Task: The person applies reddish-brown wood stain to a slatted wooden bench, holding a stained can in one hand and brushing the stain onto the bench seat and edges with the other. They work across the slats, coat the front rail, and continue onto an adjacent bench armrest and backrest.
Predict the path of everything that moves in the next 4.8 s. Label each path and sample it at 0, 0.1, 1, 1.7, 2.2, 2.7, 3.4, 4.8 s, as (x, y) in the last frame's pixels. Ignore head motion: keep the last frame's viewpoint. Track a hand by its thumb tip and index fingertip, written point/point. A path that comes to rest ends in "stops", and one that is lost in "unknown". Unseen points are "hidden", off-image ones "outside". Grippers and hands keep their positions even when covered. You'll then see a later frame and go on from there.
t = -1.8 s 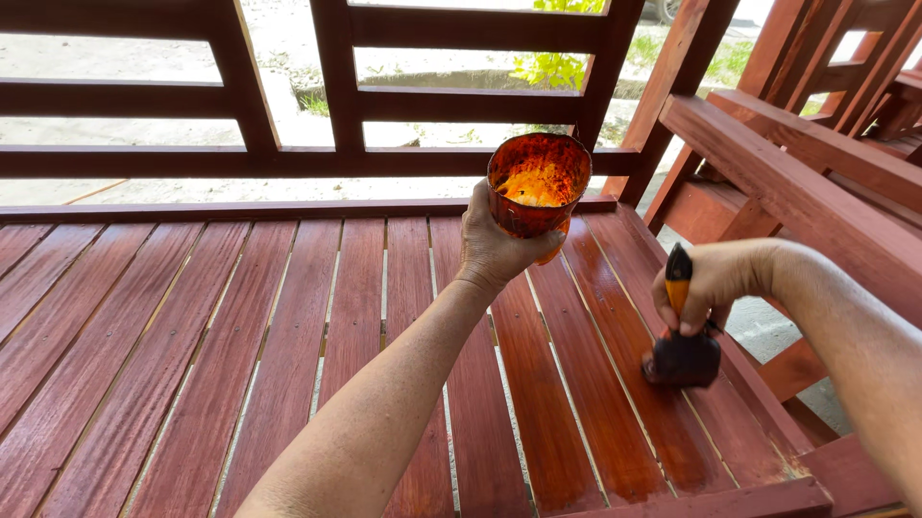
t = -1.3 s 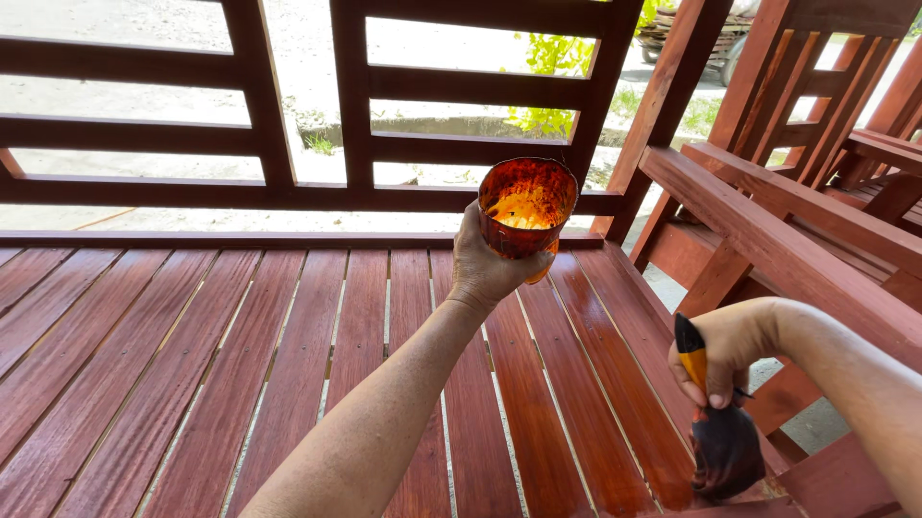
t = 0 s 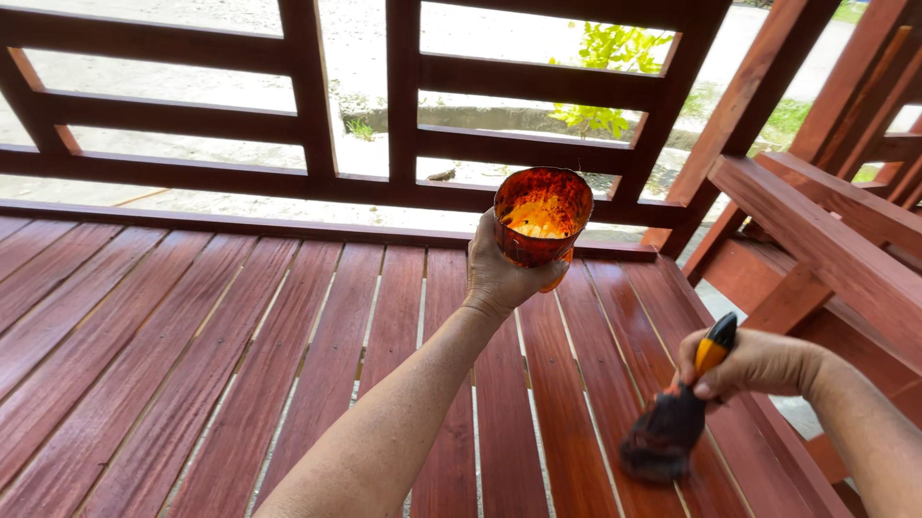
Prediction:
orange stained plastic cup: (542, 220) (531, 216) (499, 222) (510, 220) (472, 217) (458, 220) (498, 218) (580, 232)
paintbrush with orange and black handle: (683, 406) (665, 358) (629, 283) (687, 444) (593, 321) (570, 258) (620, 455) (646, 271)
left hand: (566, 261)/(520, 204) (557, 257)/(512, 201) (525, 258)/(483, 212) (538, 257)/(495, 210) (501, 252)/(457, 208) (484, 253)/(440, 208) (524, 255)/(480, 207) (603, 271)/(566, 219)
right hand: (692, 392)/(691, 379) (676, 351)/(676, 341) (639, 286)/(638, 280) (704, 462)/(686, 453) (607, 320)/(603, 306) (565, 268)/(565, 265) (630, 455)/(619, 441) (655, 287)/(645, 280)

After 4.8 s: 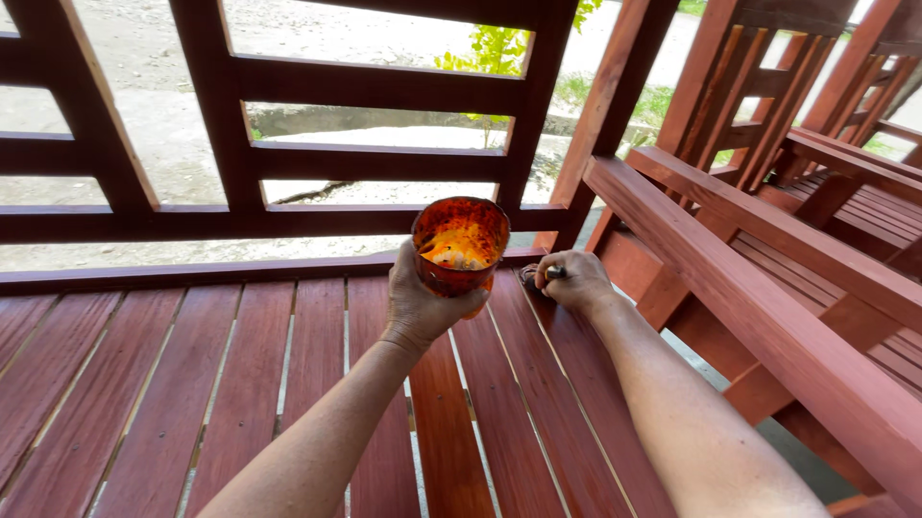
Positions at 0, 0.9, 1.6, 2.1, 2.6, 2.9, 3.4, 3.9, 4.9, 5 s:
orange stained plastic cup: (460, 250) (481, 267) (485, 268) (469, 267) (471, 266) (467, 269) (453, 266) (437, 268) (422, 263) (425, 265)
paintbrush with orange and black handle: (539, 276) (609, 361) (652, 452) (682, 493) (691, 486) (670, 472) (580, 301) (533, 277) (539, 282) (545, 277)
left hand: (487, 290)/(444, 237) (511, 314)/(463, 249) (518, 312)/(465, 247) (505, 311)/(449, 249) (502, 313)/(447, 249) (496, 312)/(444, 249) (481, 302)/(433, 248) (460, 302)/(418, 254) (449, 302)/(405, 251) (451, 304)/(407, 253)
right hand: (549, 291)/(539, 285) (612, 378)/(600, 364) (657, 469)/(644, 454) (689, 499)/(670, 481) (688, 477)/(672, 458) (653, 458)/(639, 443) (572, 293)/(574, 290) (531, 281)/(527, 280) (537, 281)/(530, 283) (549, 281)/(543, 283)

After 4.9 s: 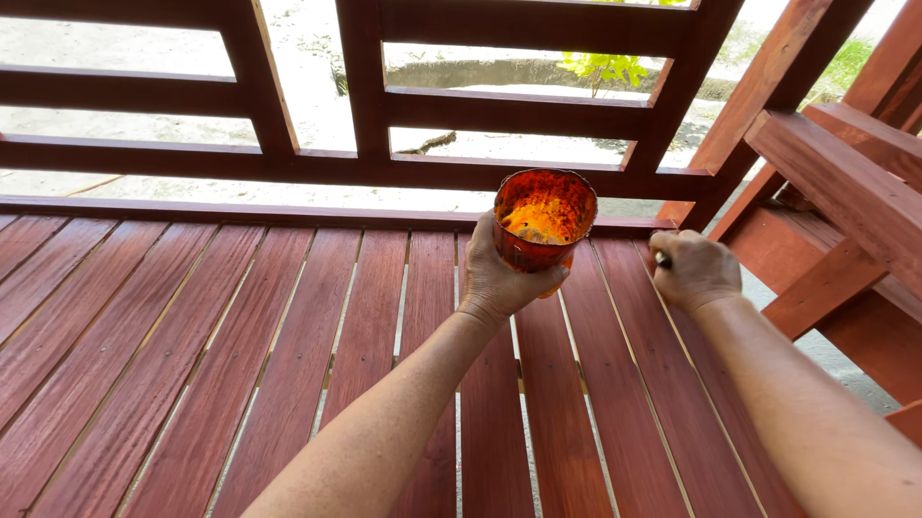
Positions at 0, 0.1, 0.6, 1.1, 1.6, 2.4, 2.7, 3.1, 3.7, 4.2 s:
orange stained plastic cup: (543, 223) (546, 225) (594, 240) (613, 240) (594, 228) (573, 222) (553, 212) (503, 201) (453, 188) (499, 199)
paintbrush with orange and black handle: (664, 256) (674, 252) (748, 350) outside (776, 373) (750, 385) (684, 269) (665, 241) (590, 248) (723, 237)
left hand: (569, 267)/(526, 209) (570, 270)/(528, 211) (621, 291)/(569, 216) (645, 293)/(592, 212) (625, 280)/(570, 204) (602, 269)/(552, 200) (582, 253)/(534, 196) (534, 238)/(489, 190) (489, 225)/(437, 175) (531, 236)/(482, 186)
right hand: (662, 255)/(653, 256) (679, 256)/(670, 257) (747, 353)/(733, 350) (836, 514)/(829, 509) (758, 353)/(760, 341) (734, 373)/(726, 362) (670, 284)/(671, 282) (663, 249)/(660, 243) (594, 258)/(592, 258) (725, 251)/(724, 248)

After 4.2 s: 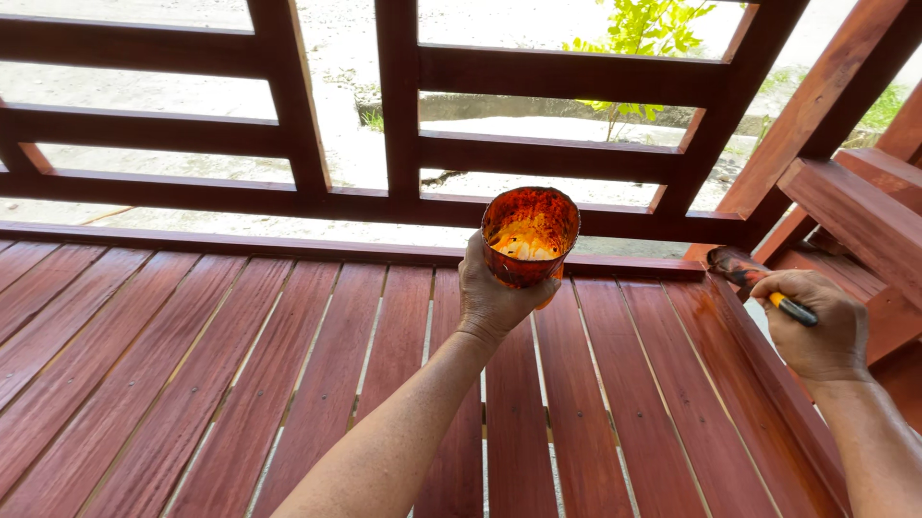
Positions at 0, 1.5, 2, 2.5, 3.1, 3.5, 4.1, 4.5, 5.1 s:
orange stained plastic cup: (529, 240) (644, 260) (627, 258) (632, 260) (630, 258) (620, 262) (612, 257) (612, 257) (710, 291)
paintbrush with orange and black handle: (756, 282) (790, 363) (729, 288) (778, 247) (763, 245) (725, 285) (740, 274) (762, 308) (873, 461)
left hand: (560, 278)/(511, 226) (672, 308)/(618, 239) (656, 303)/(607, 239) (659, 304)/(611, 237) (653, 305)/(606, 242) (639, 312)/(595, 246) (637, 302)/(591, 238) (641, 304)/(592, 239) (743, 358)/(679, 268)
right hand: (758, 296)/(758, 294) (789, 372)/(777, 372) (733, 292)/(726, 292) (782, 260)/(764, 257) (755, 257)/(750, 253) (727, 295)/(714, 303) (734, 280)/(733, 273) (764, 327)/(757, 315) (865, 480)/(844, 456)

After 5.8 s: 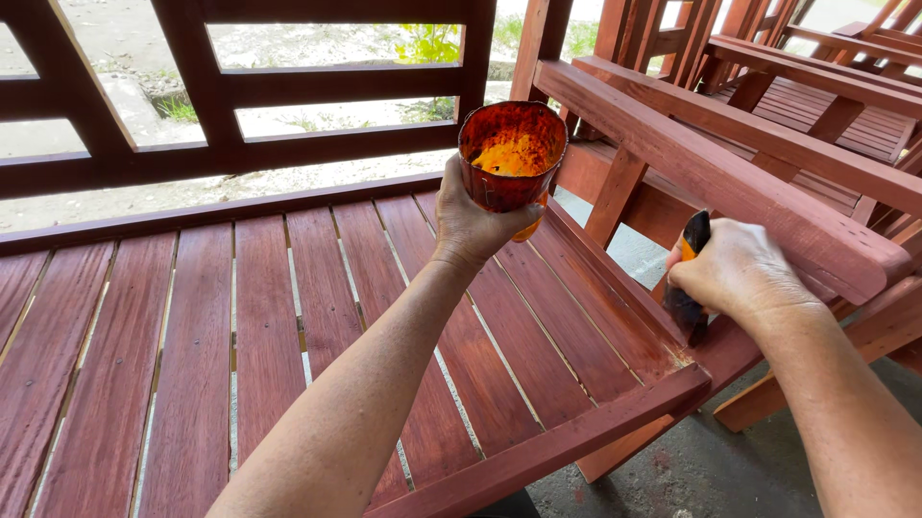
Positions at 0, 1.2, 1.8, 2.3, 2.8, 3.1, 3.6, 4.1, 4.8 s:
orange stained plastic cup: (511, 161) (446, 156) (404, 166) (444, 165) (476, 153) (450, 147) (393, 152) (394, 160) (430, 145)
paintbrush with orange and black handle: (689, 279) (569, 217) (509, 175) (581, 248) (642, 326) (617, 317) (521, 193) (517, 193) (607, 316)
left hand: (541, 207)/(489, 151) (471, 194)/(420, 148) (431, 197)/(385, 160) (469, 202)/(416, 158) (502, 193)/(449, 136) (479, 189)/(421, 134) (422, 187)/(366, 141) (422, 195)/(368, 152) (460, 184)/(404, 129)
right hand: (675, 269)/(678, 265) (558, 216)/(559, 209) (508, 184)/(505, 182) (586, 263)/(581, 258) (648, 333)/(634, 328) (636, 314)/(624, 308) (522, 199)/(522, 191) (522, 201)/(519, 195) (605, 304)/(598, 295)

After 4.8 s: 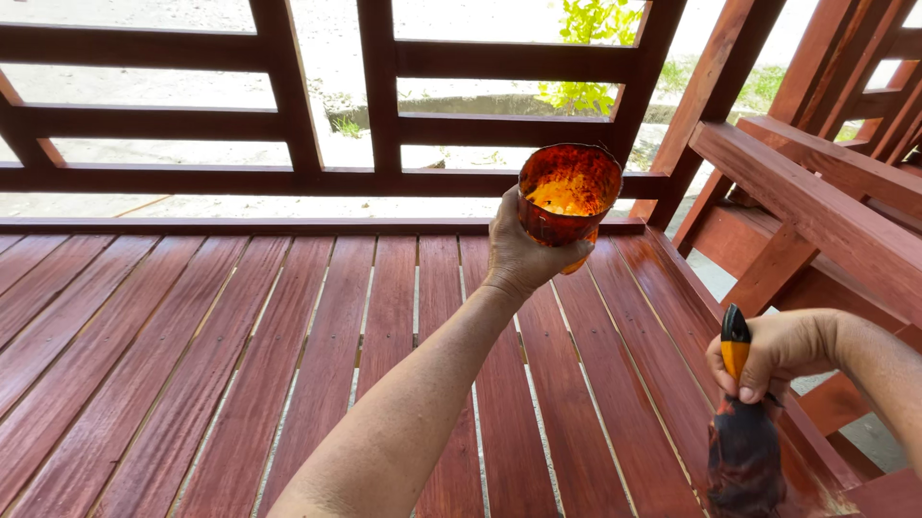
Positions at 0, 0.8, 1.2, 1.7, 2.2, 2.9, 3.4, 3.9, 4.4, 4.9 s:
orange stained plastic cup: (568, 199) (502, 188) (501, 204) (513, 214) (452, 231) (501, 260) (550, 252) (554, 236) (556, 194) (572, 185)
paintbrush with orange and black handle: (740, 417) (577, 234) (610, 264) (660, 389) (624, 130) (511, 232) (617, 211) (863, 303) (754, 197) (693, 162)
left hand: (592, 241)/(545, 181) (530, 226)/(483, 176) (529, 239)/(484, 193) (540, 254)/(490, 198) (478, 271)/(430, 213) (522, 300)/(482, 233) (562, 295)/(535, 215) (570, 282)/(541, 212) (571, 236)/(535, 181) (588, 222)/(553, 171)
right hand: (741, 403)/(732, 389) (582, 245)/(583, 238) (618, 270)/(612, 266) (672, 386)/(657, 378) (609, 143)/(616, 129) (513, 256)/(501, 253) (616, 213)/(621, 196) (866, 304)/(878, 307) (742, 212)/(744, 216) (678, 165)/(683, 171)

